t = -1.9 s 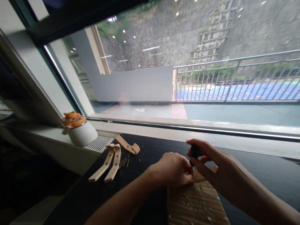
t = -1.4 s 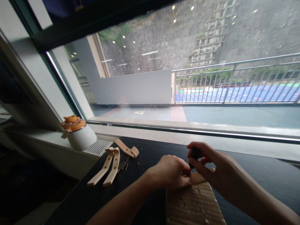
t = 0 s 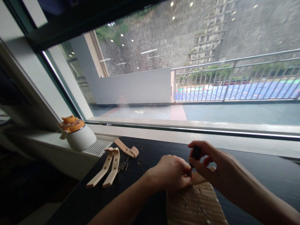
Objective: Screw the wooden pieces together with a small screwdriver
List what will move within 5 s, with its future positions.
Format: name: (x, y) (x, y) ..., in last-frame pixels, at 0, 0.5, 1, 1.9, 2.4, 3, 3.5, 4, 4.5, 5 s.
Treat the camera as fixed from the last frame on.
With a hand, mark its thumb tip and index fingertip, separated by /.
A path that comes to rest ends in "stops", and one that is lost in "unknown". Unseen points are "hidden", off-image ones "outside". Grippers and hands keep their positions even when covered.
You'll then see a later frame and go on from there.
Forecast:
left hand: (194, 180)/(187, 183) (192, 180)/(186, 183) (193, 180)/(186, 184) (192, 180)/(186, 181) (193, 180)/(187, 182) (193, 180)/(188, 184) (193, 180)/(187, 184) (194, 180)/(189, 183) (193, 185)/(188, 183) (182, 192)/(182, 175)
right hand: (192, 159)/(188, 150) (193, 158)/(187, 147) (191, 159)/(185, 144) (191, 158)/(185, 143) (192, 158)/(184, 144) stops

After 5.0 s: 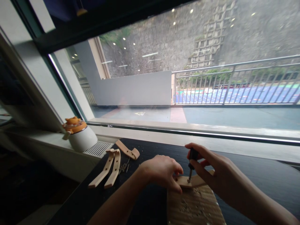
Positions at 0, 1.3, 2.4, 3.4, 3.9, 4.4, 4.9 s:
left hand: (182, 193)/(183, 177) (191, 182)/(186, 183) (192, 182)/(187, 184) stops

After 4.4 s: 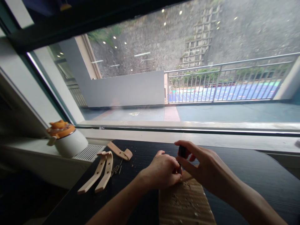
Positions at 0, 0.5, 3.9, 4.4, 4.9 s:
small black-handled screwdriver: (182, 156) (183, 155) (175, 157) (176, 158) (178, 158)

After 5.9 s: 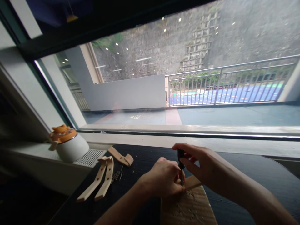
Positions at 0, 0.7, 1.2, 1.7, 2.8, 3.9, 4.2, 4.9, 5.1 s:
left hand: (185, 189)/(183, 188) (184, 191)/(182, 187) (183, 185)/(181, 188) stops
right hand: (184, 159)/(171, 150) (186, 161)/(175, 156) (184, 161)/(176, 156) (183, 159)/(172, 154) (185, 160)/(174, 152) (182, 160)/(175, 156) (182, 161)/(177, 152) (182, 160)/(173, 152) (182, 159)/(176, 153)

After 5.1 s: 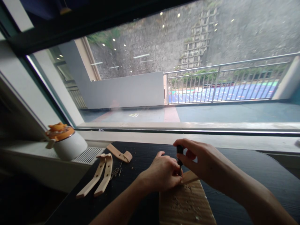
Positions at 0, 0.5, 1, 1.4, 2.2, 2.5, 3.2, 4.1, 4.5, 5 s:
right hand: (179, 154)/(174, 148) (180, 156)/(172, 150) (181, 156)/(171, 150) (178, 153)/(174, 148) (185, 165)/(177, 168) (182, 160)/(175, 159) (179, 158)/(176, 161) (183, 161)/(178, 161) (184, 156)/(178, 156) (178, 155)/(177, 153)

